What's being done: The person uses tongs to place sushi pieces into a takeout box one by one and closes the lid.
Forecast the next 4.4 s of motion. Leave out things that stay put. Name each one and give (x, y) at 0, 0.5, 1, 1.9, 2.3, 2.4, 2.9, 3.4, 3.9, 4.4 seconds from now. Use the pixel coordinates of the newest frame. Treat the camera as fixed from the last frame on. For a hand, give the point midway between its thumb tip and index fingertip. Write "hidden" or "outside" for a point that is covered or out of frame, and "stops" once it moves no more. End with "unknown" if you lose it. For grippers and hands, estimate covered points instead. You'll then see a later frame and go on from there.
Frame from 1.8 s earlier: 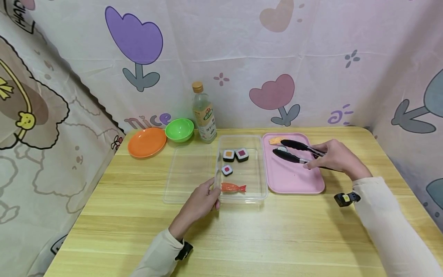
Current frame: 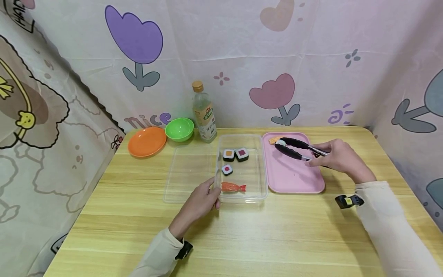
black-tipped metal tongs: (311, 154) (308, 149) (292, 154) (271, 160) (268, 161) (267, 161) (266, 162) (269, 159) stops
round sushi roll: (280, 144) (275, 140) (257, 148) (239, 162) (239, 164) (239, 164) (239, 166) (237, 168) (244, 170) (244, 170)
right hand: (306, 156) (303, 153) (288, 158) (264, 166) (261, 165) (261, 165) (260, 167) (262, 165) (265, 164) (264, 161)

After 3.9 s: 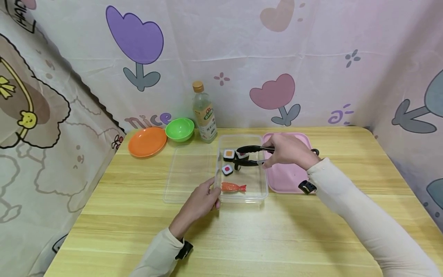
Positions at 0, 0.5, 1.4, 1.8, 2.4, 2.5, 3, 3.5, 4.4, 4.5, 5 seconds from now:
black-tipped metal tongs: (267, 155) (271, 156) (300, 139) (307, 141) (310, 142) (310, 143) (310, 142) (314, 141) (308, 137) (304, 139) (287, 150)
orange salmon nigiri: (277, 140) (277, 140) (277, 140) (277, 140) (280, 140) (280, 139) (279, 138) (281, 134) (268, 130) (264, 131) (247, 148)
right hand: (265, 164) (264, 161) (291, 142) (301, 143) (305, 144) (305, 144) (304, 145) (308, 143) (302, 141) (299, 142) (280, 154)

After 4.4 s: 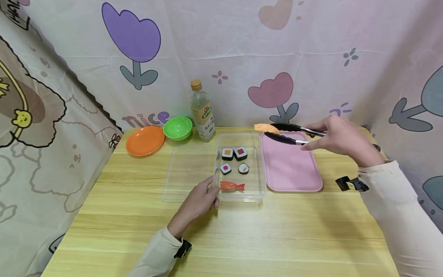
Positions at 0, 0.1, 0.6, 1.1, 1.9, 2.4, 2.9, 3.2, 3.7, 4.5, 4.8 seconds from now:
black-tipped metal tongs: (307, 136) (302, 138) (285, 149) (272, 159) (265, 166) (264, 167) (269, 161) (275, 155) (299, 143) (329, 147) (332, 149)
orange salmon nigiri: (267, 129) (263, 130) (246, 147) (237, 163) (237, 173) (237, 175) stops
right hand: (300, 139) (297, 141) (279, 153) (267, 163) (261, 172) (260, 174) (262, 169) (268, 159) (291, 146) (319, 148) (329, 145)

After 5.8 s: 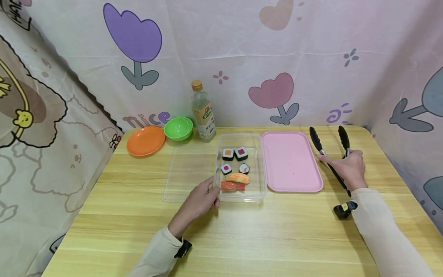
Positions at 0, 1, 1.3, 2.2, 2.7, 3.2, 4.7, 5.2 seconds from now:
clear plastic lid: (190, 171) (190, 171) (190, 171) (190, 171) (190, 171) (190, 173) (224, 164) (238, 152)
left hand: (217, 186) (175, 172) (163, 169) (161, 173) (161, 177) (158, 176) (189, 161) (205, 153)
right hand: (334, 154) (354, 150) (350, 152) (300, 166) (286, 171) (285, 171) (254, 166) (262, 148)

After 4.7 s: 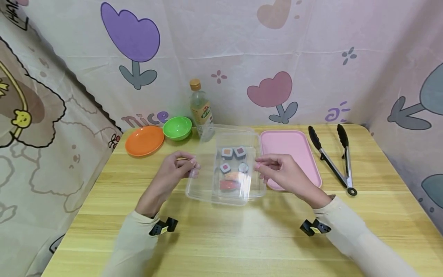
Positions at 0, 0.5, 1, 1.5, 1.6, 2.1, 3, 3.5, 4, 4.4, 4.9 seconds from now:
clear plastic lid: (222, 163) (237, 151) (239, 137) (240, 130) (241, 128) (244, 137) (239, 156) (239, 161) stops
left hand: (188, 161) (204, 152) (207, 139) (205, 135) (205, 135) (205, 136) (216, 162) (216, 167) stops
right hand: (253, 165) (260, 147) (265, 135) (268, 135) (268, 135) (273, 138) (262, 160) (259, 169) stops

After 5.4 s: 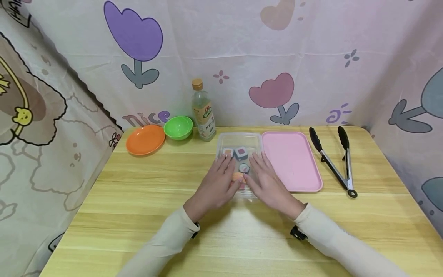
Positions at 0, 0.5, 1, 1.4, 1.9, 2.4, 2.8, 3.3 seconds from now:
right hand: (243, 168) (245, 169) (245, 170) (245, 167) (242, 141) (242, 142) (242, 156) unknown

